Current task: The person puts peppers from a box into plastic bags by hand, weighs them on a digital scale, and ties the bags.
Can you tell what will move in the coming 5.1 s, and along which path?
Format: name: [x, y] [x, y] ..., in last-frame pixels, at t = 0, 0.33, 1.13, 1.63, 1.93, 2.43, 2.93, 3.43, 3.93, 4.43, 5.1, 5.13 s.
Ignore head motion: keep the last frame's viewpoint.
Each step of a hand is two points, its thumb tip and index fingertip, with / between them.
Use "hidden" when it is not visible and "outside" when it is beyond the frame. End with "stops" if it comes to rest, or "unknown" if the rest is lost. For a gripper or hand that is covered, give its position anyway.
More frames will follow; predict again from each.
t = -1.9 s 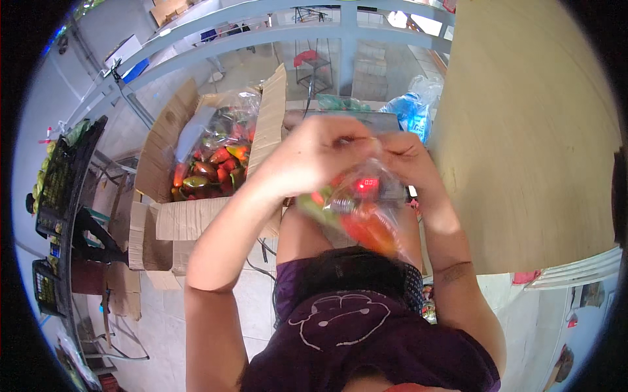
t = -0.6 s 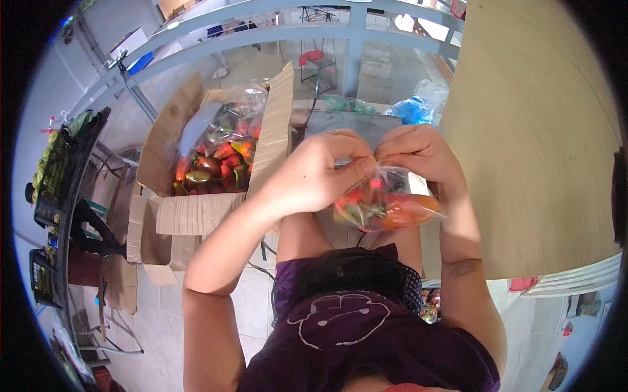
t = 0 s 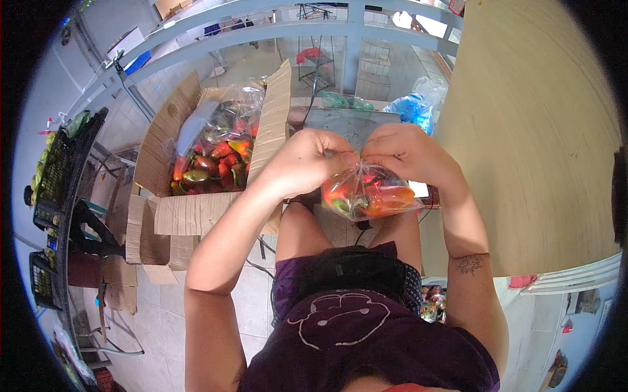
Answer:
clear bag of red and green peppers: [369, 192] [421, 165] [354, 186] [356, 187] [356, 194] [356, 208] [359, 206] [352, 207] [358, 208] [365, 210] [362, 216] [363, 216]
left hand: [354, 162]/[355, 166] [375, 134]/[378, 136] [349, 139]/[351, 146] [351, 147]/[353, 150] [348, 154]/[351, 155] [353, 164]/[355, 164] [353, 166]/[356, 159] [352, 173]/[352, 164] [357, 172]/[357, 165] [355, 180]/[360, 176] stops
right hand: [373, 164]/[371, 156] [377, 151]/[360, 150] [363, 150]/[364, 142] [360, 152]/[360, 137] [357, 162]/[360, 148] [359, 174]/[366, 165] [365, 167]/[371, 158] [365, 178]/[367, 167] [366, 167]/[367, 157] [372, 178]/[372, 168] [370, 182]/[370, 175] [370, 180]/[371, 174]

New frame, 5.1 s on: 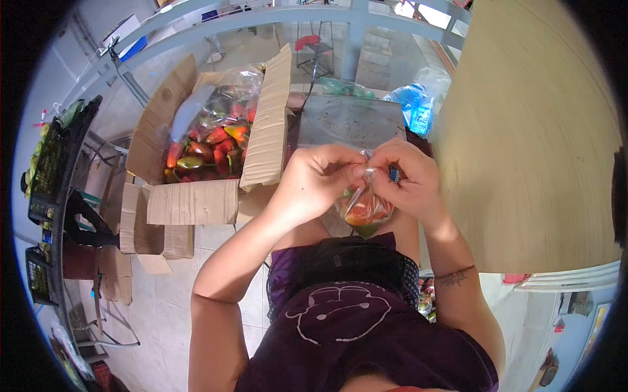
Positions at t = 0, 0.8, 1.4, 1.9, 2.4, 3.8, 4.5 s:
clear bag of red and green peppers: [366, 207] [361, 207] [366, 209] [355, 204] [358, 204] [437, 310] hidden
left hand: [361, 168]/[365, 163] [359, 171]/[358, 160] [365, 161]/[364, 162] [359, 161]/[357, 158] [355, 164]/[354, 169] [215, 148]/[201, 131] [177, 141]/[173, 129]
right hand: [375, 170]/[376, 164] [379, 170]/[380, 165] [383, 171]/[386, 164] [362, 177]/[362, 159] [362, 184]/[360, 170] [440, 317]/[443, 317] [410, 330]/[415, 328]

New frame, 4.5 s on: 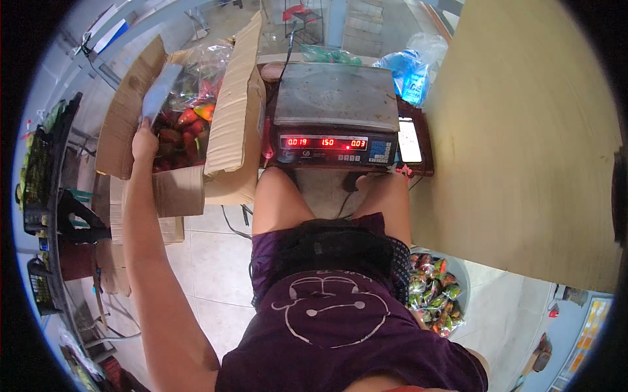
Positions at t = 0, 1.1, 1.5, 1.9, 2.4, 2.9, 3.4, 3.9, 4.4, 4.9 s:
clear plastic bag: [162, 94] [160, 102] [167, 112] [255, 167] [303, 153] [317, 136] [305, 122] [260, 127] [260, 123] [278, 117]
left hand: [150, 131]/[145, 119] [168, 121]/[163, 124] [168, 85]/[170, 99] [279, 139]/[276, 124] [259, 126]/[289, 117] [284, 151]/[283, 148] [231, 112]/[236, 112] [181, 121]/[188, 124] [158, 139]/[167, 141] [147, 127]/[155, 123]
right hand: [406, 309]/[411, 306] [407, 300]/[410, 299] [417, 255]/[417, 250] [278, 142]/[288, 108] [325, 70]/[334, 84] [355, 59]/[359, 71] [391, 47]/[385, 57] [369, 85]/[370, 83] [340, 63]/[345, 54] [335, 70]/[338, 54]

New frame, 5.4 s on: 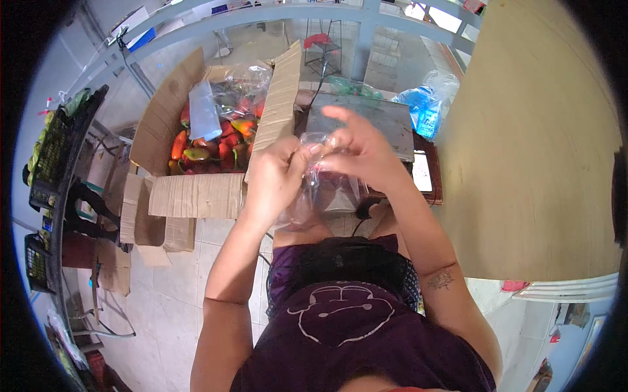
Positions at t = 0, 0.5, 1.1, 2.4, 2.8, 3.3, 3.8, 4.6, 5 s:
clear plastic bag: [319, 176] [333, 180] [322, 141] [304, 207] [164, 137] [183, 127] stops
red pepper with long stem: hidden hidden hidden hidden hidden hidden hidden [215, 125] [343, 86]
small orange-red pepper: hidden hidden hidden hidden hidden hidden hidden [232, 142] [346, 97]
left hand: [315, 151]/[303, 159] [284, 152]/[287, 142] [293, 158]/[302, 144] [255, 256]/[246, 242] [149, 142]/[135, 135] [167, 141]/[154, 131] stops
right hand: [326, 163]/[322, 116] [342, 153]/[329, 147] [349, 144]/[341, 123] [366, 251]/[345, 211] [250, 137]/[238, 129] [247, 171]/[233, 162] [255, 174]/[235, 168] [247, 138]/[247, 119] [350, 101]/[362, 94]

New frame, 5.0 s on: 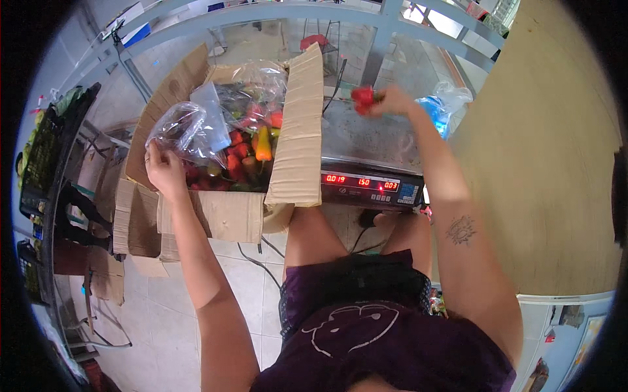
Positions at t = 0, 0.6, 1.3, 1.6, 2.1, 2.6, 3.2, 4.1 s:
clear plastic bag: [186, 132] [187, 132] [189, 132] [188, 132] [190, 132] [190, 132] [191, 132] [351, 100]
red pepper with long stem: [363, 96] [365, 126] [351, 135] [351, 135] [351, 135] [351, 135] [341, 135] [407, 102]
small orange-red pepper: [363, 108] [372, 141] stops
left hand: [164, 150]/[154, 139] [164, 152]/[154, 140] [166, 151]/[153, 139] [167, 151]/[154, 139] [166, 142]/[156, 138] [168, 143]/[156, 137] [168, 143]/[157, 137] [354, 74]/[354, 71]
right hand: [368, 112]/[378, 104] [381, 133]/[387, 125] [250, 176]/[242, 171] [248, 175]/[241, 172] [349, 92]/[346, 87] [344, 133]/[346, 129] [327, 143]/[330, 134] [384, 81]/[356, 84]

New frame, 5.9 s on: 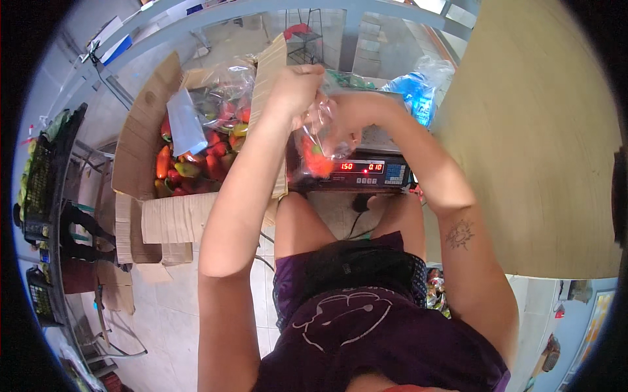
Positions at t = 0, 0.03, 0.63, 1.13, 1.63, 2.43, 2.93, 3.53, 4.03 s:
clear plastic bag: [322, 135] [322, 137] [320, 126] [331, 124] [326, 144] [357, 117] [355, 127] [363, 147] [312, 105]
red pepper with long stem: [308, 152] [309, 152] [304, 160] [319, 152] [323, 177] [370, 160] [374, 167] [387, 177] [338, 111]
small orange-red pepper: [321, 165] [324, 173] [308, 137] [318, 126] [322, 151] [356, 141] [343, 150] [339, 137] [296, 135]
red-brown pepper: hidden hidden [369, 107] [349, 76] [325, 127] [347, 130] [332, 162] [332, 163] [298, 97]
left hand: [323, 77]/[325, 73] [321, 79]/[323, 74] [315, 73]/[318, 70] [326, 75]/[328, 71] [329, 82]/[332, 77] [328, 64]/[336, 55] [368, 103]/[338, 59] [375, 97]/[366, 107] [297, 51]/[292, 71]
right hand: [326, 133]/[321, 123] [327, 134]/[320, 124] [369, 112]/[373, 105] [362, 58]/[352, 70] [332, 126]/[335, 112] [383, 80]/[375, 60] [349, 57]/[344, 52] [409, 4]/[389, 3] [348, 142]/[357, 84]

